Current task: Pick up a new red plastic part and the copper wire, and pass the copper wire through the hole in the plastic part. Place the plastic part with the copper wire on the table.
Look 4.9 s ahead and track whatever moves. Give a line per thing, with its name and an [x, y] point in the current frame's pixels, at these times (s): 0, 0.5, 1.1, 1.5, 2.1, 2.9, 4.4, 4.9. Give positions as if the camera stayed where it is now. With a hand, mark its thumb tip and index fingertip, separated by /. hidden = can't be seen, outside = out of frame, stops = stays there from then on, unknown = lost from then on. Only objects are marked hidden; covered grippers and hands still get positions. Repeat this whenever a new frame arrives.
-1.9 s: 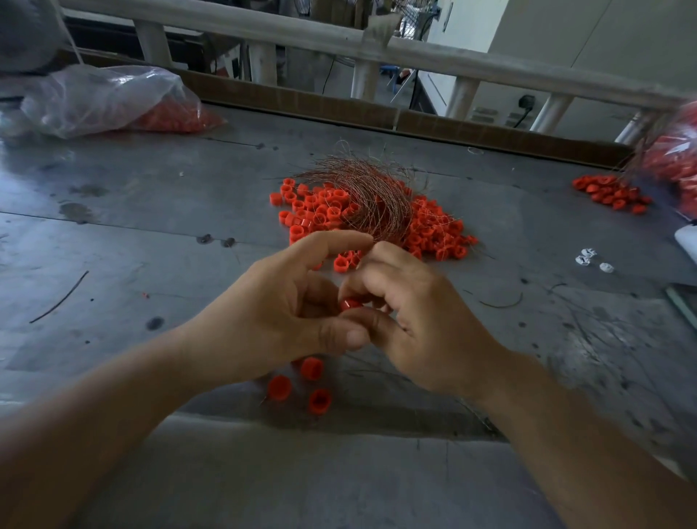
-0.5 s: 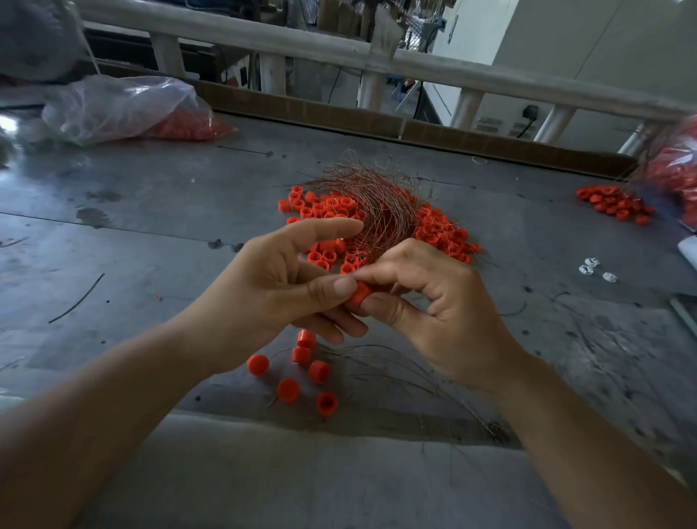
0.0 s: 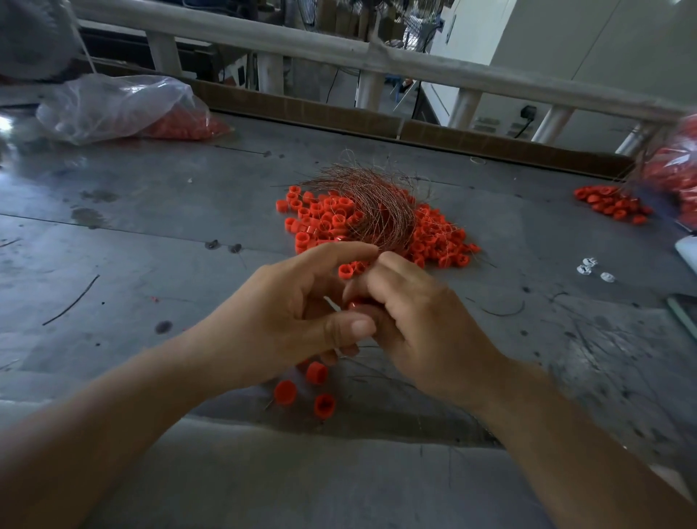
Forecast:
red plastic cap: [353, 307] [361, 298] [354, 301] [354, 305] [340, 310] [321, 316] stops
thin copper wire: hidden hidden hidden hidden [353, 306] [387, 313] hidden [394, 307]
red plastic cap: hidden hidden hidden hidden hidden hidden [366, 346] [352, 277]
left hand: [391, 332]/[387, 248] [345, 305]/[357, 237] [394, 334]/[392, 254] [389, 334]/[387, 227] [315, 304]/[344, 265] [299, 255]/[313, 217] [372, 358]/[394, 348] [352, 307]/[383, 264]
right hand: [347, 298]/[344, 295] [335, 311]/[336, 281] [350, 302]/[344, 296] [343, 304]/[343, 306] [373, 308]/[373, 315] [375, 307]/[389, 316] [457, 202]/[452, 185] [448, 210]/[459, 176]

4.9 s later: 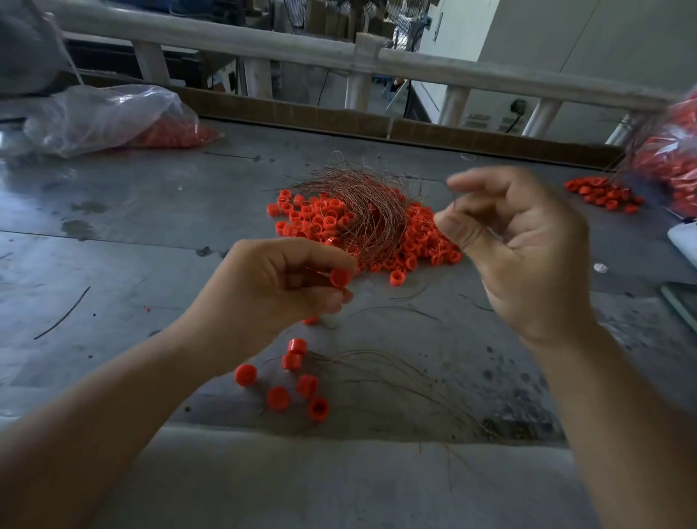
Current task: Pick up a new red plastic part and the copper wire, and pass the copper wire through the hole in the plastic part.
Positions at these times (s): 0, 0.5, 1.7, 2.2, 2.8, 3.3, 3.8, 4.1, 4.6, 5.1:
thin copper wire: hidden [367, 265] [445, 363] [429, 383] [379, 333] [381, 330] [384, 329] [384, 332] [384, 331] [368, 336]
small red plastic insert: hidden hidden hidden hidden hidden hidden [411, 240] [395, 254] [388, 259] [354, 272]
left hand: [341, 308]/[370, 264] [341, 297]/[360, 266] [328, 288]/[366, 249] [336, 296]/[369, 264] [330, 295]/[361, 265] [332, 299]/[364, 267] [332, 298]/[360, 274] [333, 300]/[362, 276] [335, 299]/[364, 277] [332, 294]/[358, 266]
right hand: [434, 208]/[442, 172] [365, 268]/[370, 261] [378, 268]/[369, 267] [347, 295]/[343, 285] [420, 255]/[412, 251] [409, 263]/[405, 261] [415, 238]/[401, 232] [399, 258]/[385, 244] [392, 268]/[373, 252] [345, 282]/[340, 253]

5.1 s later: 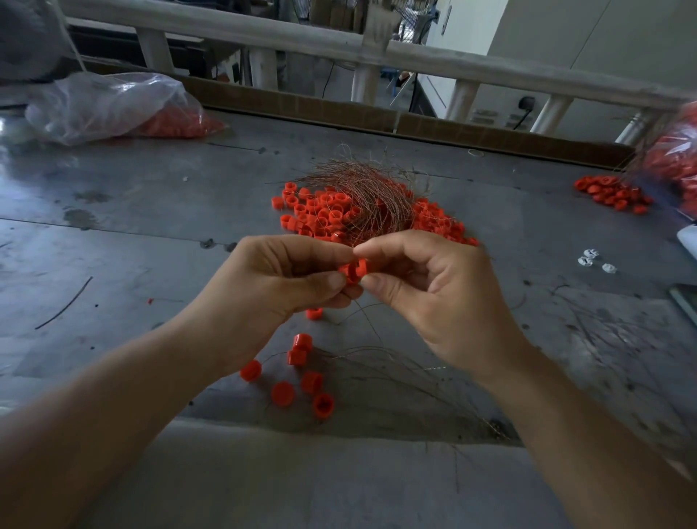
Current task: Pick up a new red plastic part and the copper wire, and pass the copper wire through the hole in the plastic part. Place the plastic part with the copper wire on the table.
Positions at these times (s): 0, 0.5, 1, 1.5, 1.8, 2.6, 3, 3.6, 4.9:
red plastic cap: [350, 273] [350, 276] [352, 285] [354, 289] [360, 308] [341, 283] [329, 267] hidden [315, 357]
thin copper wire: [377, 333] [377, 338] [359, 352] [360, 354] [352, 375] [385, 357] [404, 347] [366, 260] [404, 350]
left hand: [341, 290]/[368, 261] [348, 294]/[369, 268] [344, 300]/[367, 286] [349, 307]/[373, 289] [365, 331]/[373, 279] [385, 299]/[378, 231] [331, 251]/[359, 203] [326, 280]/[326, 247] [310, 271]/[324, 234]
right hand: [353, 278]/[349, 248] [351, 286]/[345, 261] [347, 296]/[348, 275] [344, 301]/[347, 276] [341, 324]/[322, 291] [334, 306]/[342, 296] [356, 273]/[334, 267] [405, 261]/[402, 258] [396, 281]/[414, 288]

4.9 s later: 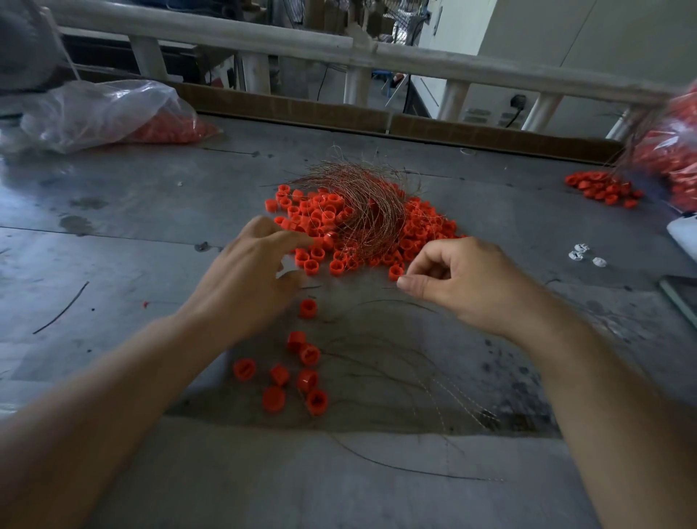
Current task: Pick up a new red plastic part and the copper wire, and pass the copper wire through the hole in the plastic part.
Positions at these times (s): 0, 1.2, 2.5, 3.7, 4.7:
red plastic cap: [311, 266] [309, 260] hidden [322, 277] [295, 291]
thin copper wire: hidden hidden [374, 235] [382, 224] [341, 274]
left hand: [304, 270]/[317, 234] [310, 268]/[318, 261] [317, 272]/[327, 262] [335, 259]/[353, 275] [318, 290]/[313, 310]
right hand: [388, 278]/[406, 285] [395, 254]/[389, 220] [379, 235]/[381, 237] [415, 203]/[410, 205] [360, 266]/[360, 268]

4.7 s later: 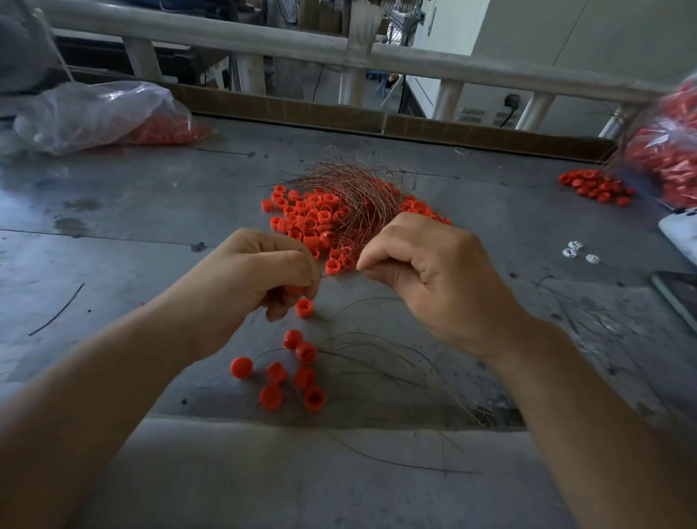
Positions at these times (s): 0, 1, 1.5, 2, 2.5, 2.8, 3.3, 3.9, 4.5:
red plastic cap: [295, 289] [316, 271] [327, 261] [326, 251] [331, 255] [337, 259] [341, 255] stops
thin copper wire: [340, 273] [345, 279] [368, 244] [359, 250] [366, 245] [359, 254] stops
left hand: [317, 289]/[312, 309] [363, 300]/[350, 301] [341, 295]/[356, 248] [339, 291]/[350, 244] [330, 284]/[358, 244] [334, 288]/[358, 249] [336, 276]/[357, 237] [330, 278]/[357, 236] [324, 276]/[358, 232]
right hand: [358, 265]/[359, 267] [345, 274]/[340, 272] [369, 238]/[376, 251] [365, 245]/[371, 258] [374, 234]/[380, 245] [362, 244]/[367, 254] [367, 244]/[374, 251] [366, 246]/[376, 252] [364, 252]/[364, 261]

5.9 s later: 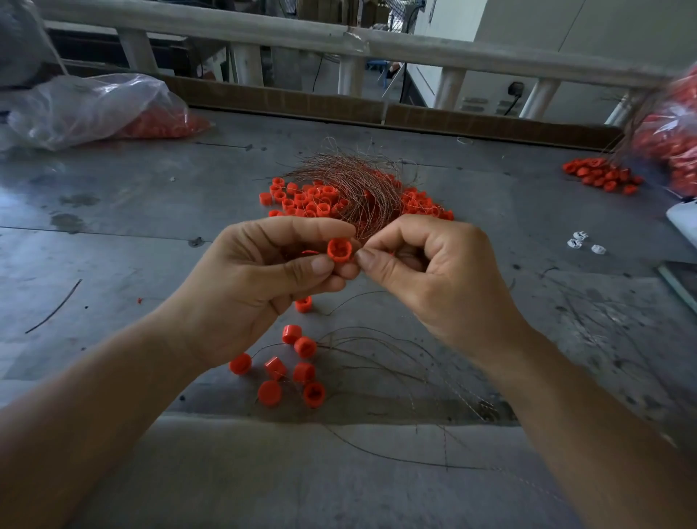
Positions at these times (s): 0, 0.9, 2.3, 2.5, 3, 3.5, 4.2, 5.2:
red plastic cap: [340, 250] [343, 253] [342, 258] [340, 257] [339, 258] [338, 260] [333, 259] [329, 265]
thin copper wire: [355, 253] [361, 257] [413, 313] [413, 312] [414, 303] [418, 302] [406, 299] [380, 318]
small red plastic insert: hidden hidden hidden hidden [385, 233] [361, 246] [363, 242] [340, 262]
left hand: [326, 275]/[357, 239] [332, 276]/[365, 246] [330, 280]/[362, 251] [328, 279]/[360, 250] [331, 277]/[360, 249] [327, 277]/[355, 261] [325, 275]/[351, 256] [328, 282]/[341, 258]
right hand: [349, 251]/[353, 268] [358, 259]/[352, 271] [396, 258]/[395, 256] [406, 248]/[399, 231] [392, 242]/[374, 219] [367, 255]/[362, 240] [359, 252]/[347, 232] [331, 274]/[323, 248]

